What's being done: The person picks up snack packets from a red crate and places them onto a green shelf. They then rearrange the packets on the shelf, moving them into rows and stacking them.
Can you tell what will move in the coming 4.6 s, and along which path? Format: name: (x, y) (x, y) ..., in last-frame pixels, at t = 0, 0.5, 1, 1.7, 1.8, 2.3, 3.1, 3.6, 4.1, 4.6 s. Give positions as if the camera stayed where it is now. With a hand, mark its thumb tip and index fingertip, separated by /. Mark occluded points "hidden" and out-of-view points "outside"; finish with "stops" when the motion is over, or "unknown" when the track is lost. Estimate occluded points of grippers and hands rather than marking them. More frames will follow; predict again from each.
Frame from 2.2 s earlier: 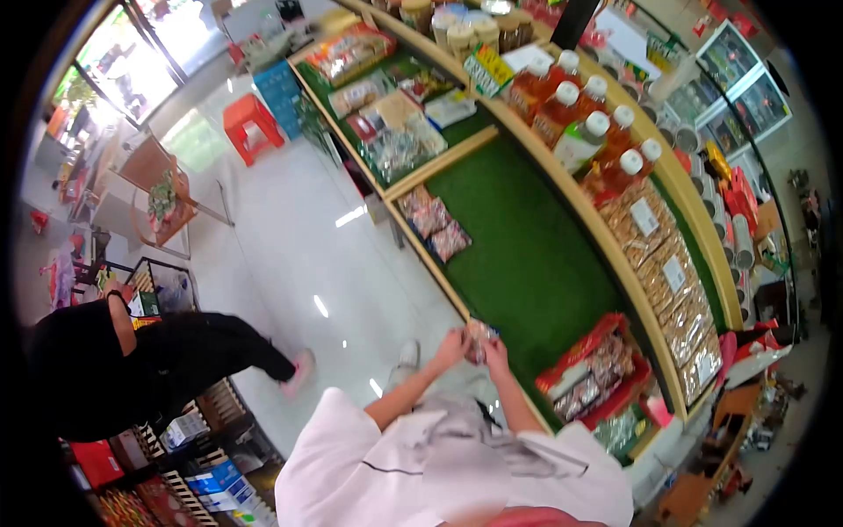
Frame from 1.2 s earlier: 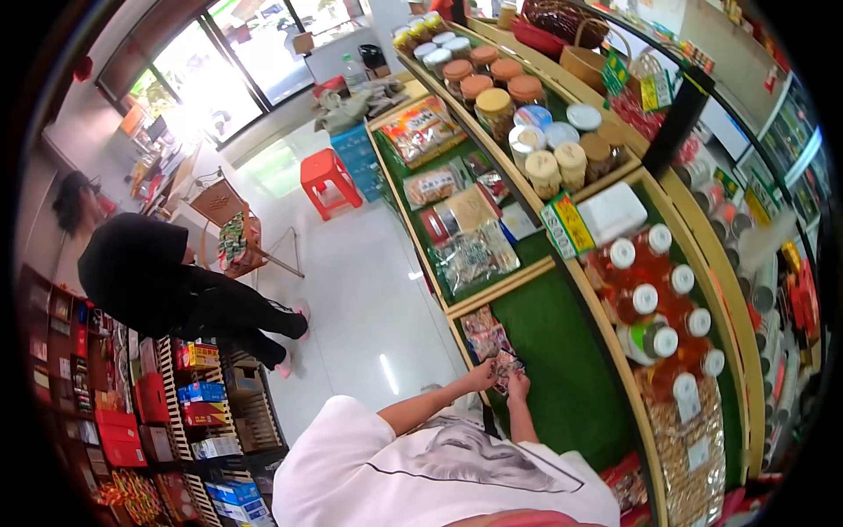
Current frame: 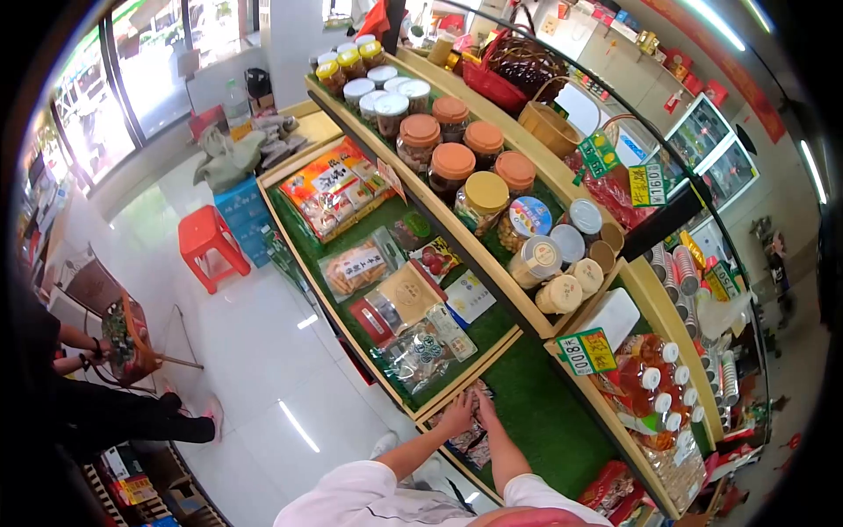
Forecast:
pink and blue snack packet: hidden hidden hidden outside outside outside (607, 521) outside (522, 509) (510, 422)
left hand: (473, 416)/(470, 392) (392, 449)/(394, 437) outside/(507, 524) outside outside outside/(601, 525) (610, 526)/(610, 519) outside (517, 521)/(517, 513) (507, 440)/(504, 425)
right hand: (477, 389)/(473, 397) (446, 478)/(441, 467) outside outside outside outside (610, 526)/(604, 526) outside (525, 517)/(521, 517) (512, 433)/(515, 427)

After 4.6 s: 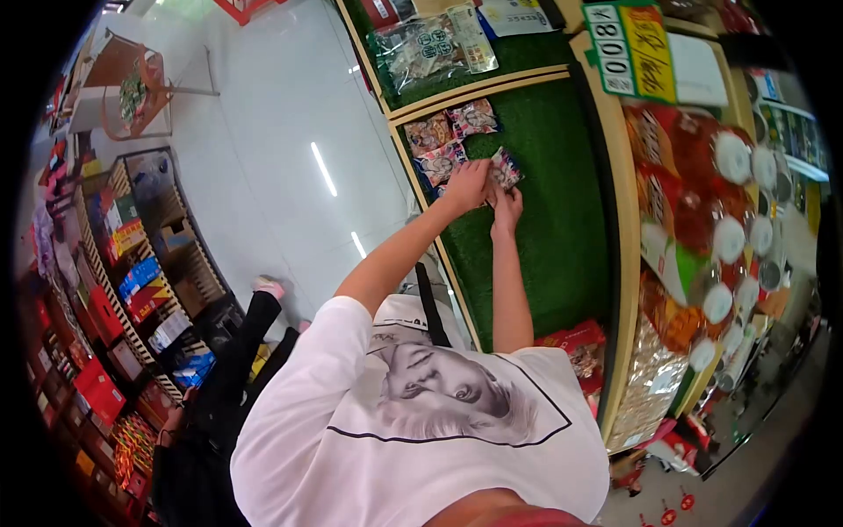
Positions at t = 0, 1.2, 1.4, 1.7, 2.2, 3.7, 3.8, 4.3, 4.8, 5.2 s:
pink and blue snack packet: (502, 171) (482, 151) stops
pink and blue snack packet: (543, 373) (543, 373) (543, 373) (543, 373) (540, 374) (510, 179) (509, 176) (502, 181) stops
left hand: (485, 185)/(489, 162) (369, 260)/(368, 257) (452, 326)/(449, 322) (532, 404)/(536, 400) (538, 389)/(547, 383) (496, 198)/(498, 169) (495, 191)/(497, 163) (387, 205)/(393, 195) (333, 245)/(330, 244) (519, 392)/(521, 388)
right hand: (498, 185)/(506, 183) (447, 400)/(445, 397) (489, 409)/(488, 400) (527, 413)/(527, 403) (536, 388)/(533, 382) (508, 188)/(504, 188) (508, 184)/(504, 183) (461, 277)/(462, 273) (444, 380)/(442, 374) (528, 411)/(530, 400)

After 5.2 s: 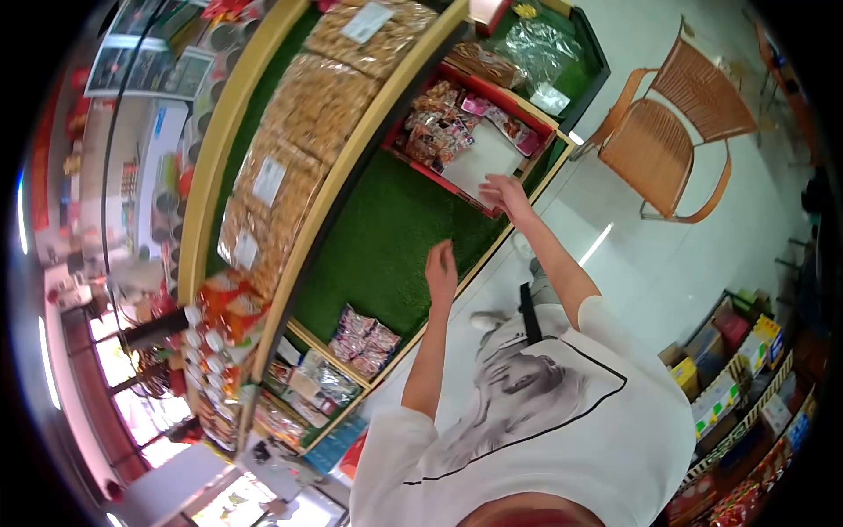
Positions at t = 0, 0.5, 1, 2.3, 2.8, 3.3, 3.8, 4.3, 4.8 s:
pink and blue snack packet: (450, 140) (464, 125) hidden (391, 325) stops
left hand: (448, 252)/(448, 245) (465, 134)/(452, 118) (498, 172)/(486, 152) (393, 345)/(385, 340) (381, 345)/(376, 339) (446, 380)/(452, 380) (430, 315)/(432, 311) (429, 140)/(416, 127) (445, 149)/(431, 131)
right hand: (495, 179)/(487, 178) (476, 138)/(465, 144) (502, 156)/(484, 154) (387, 328)/(397, 317) (389, 319)/(395, 307) (462, 305)/(468, 303) (472, 231)/(469, 232) (450, 154)/(453, 156) (459, 139)/(469, 131)

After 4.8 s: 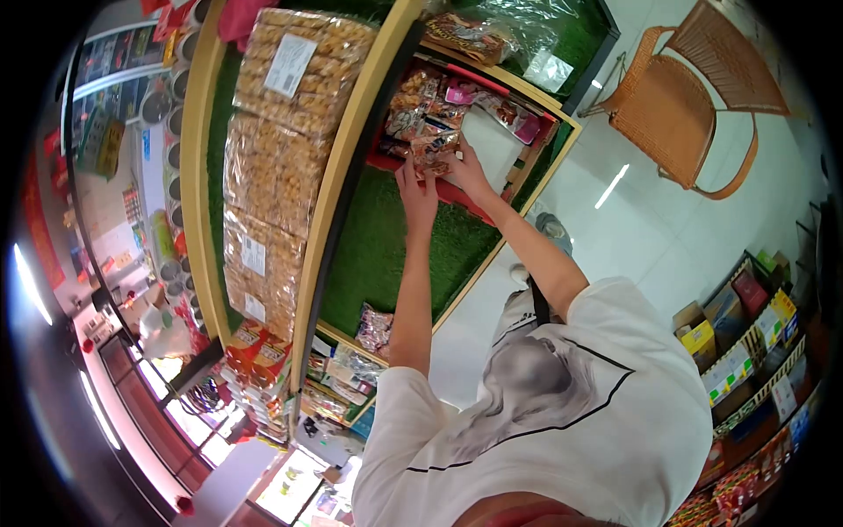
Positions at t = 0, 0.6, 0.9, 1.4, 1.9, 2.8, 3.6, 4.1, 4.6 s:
orange snack packet: (432, 153) (455, 318) (448, 337) (394, 300) (381, 299) stops
blue and white snack packet: hidden hidden hidden hidden hidden hidden (437, 141) (435, 178) (433, 307)
left hand: (428, 172)/(409, 153) (447, 353)/(438, 346) (446, 368)/(433, 363) (390, 334)/(383, 329) (385, 334)/(381, 329) (458, 319)/(460, 315) (439, 149)/(421, 143) (429, 202)/(419, 193) (430, 334)/(423, 326)
right hand: (442, 154)/(455, 135) (446, 325)/(450, 316) (437, 354)/(439, 350) (384, 323)/(386, 314) (376, 320)/(378, 307) (492, 236)/(485, 231) (451, 149)/(447, 149) (449, 186)/(449, 176) (430, 310)/(432, 296)

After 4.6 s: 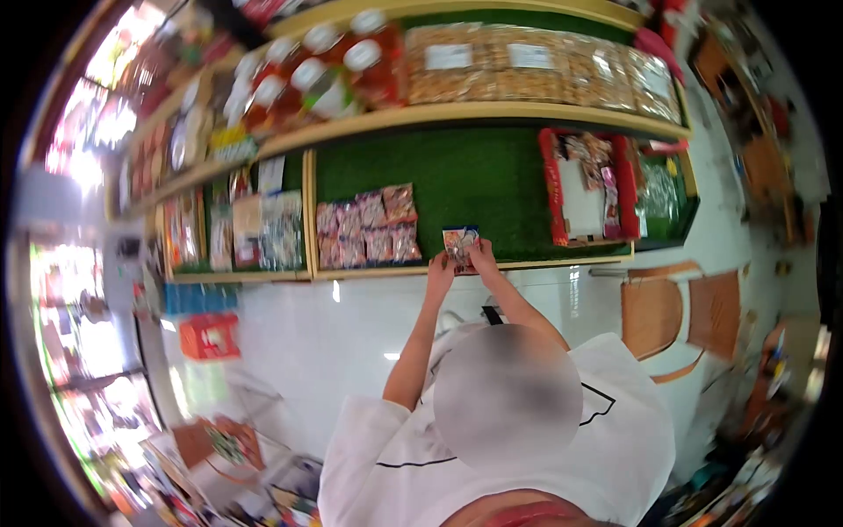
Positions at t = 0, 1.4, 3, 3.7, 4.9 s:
blue and white snack packet: (460, 248) (432, 240) stops
pink and blue snack packet: hidden (585, 149) (448, 232) (426, 201) (425, 200)
left hand: (453, 259)/(447, 249) (588, 150)/(588, 140) (450, 254)/(445, 243) (423, 227)/(422, 225) (512, 286)/(508, 281)
right hand: (470, 244)/(476, 239) (599, 169)/(591, 171) (452, 238)/(456, 226) (435, 212)/(436, 205) (551, 232)/(548, 231)

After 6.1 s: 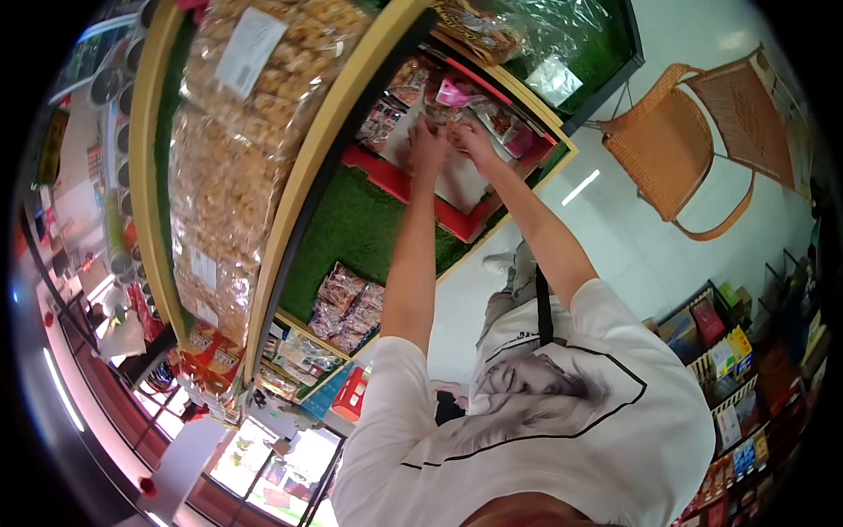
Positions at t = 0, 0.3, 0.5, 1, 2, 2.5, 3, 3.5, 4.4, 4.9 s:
orange snack packet: (448, 129) (434, 156) (410, 235) (409, 333) (390, 290) stops
pink and blue snack packet: (381, 123) (381, 123) (381, 123) (381, 123) (381, 123) (381, 123) (381, 121) (410, 132) (346, 278) (351, 278)
left hand: (444, 130)/(427, 119) (437, 185)/(426, 173) (417, 276)/(400, 262) (417, 360)/(410, 351) (408, 317)/(397, 310) (397, 262)/(398, 253) (379, 126)/(364, 113) (405, 154)/(393, 144) (352, 294)/(347, 284) (362, 285)/(358, 272)
right hand: (451, 128)/(455, 127) (441, 172)/(448, 164) (422, 250)/(428, 229) (422, 340)/(423, 332) (405, 294)/(409, 281) (438, 226)/(430, 219) (398, 140)/(404, 135) (416, 152)/(426, 145) (356, 293)/(360, 272) (402, 288)/(405, 273)

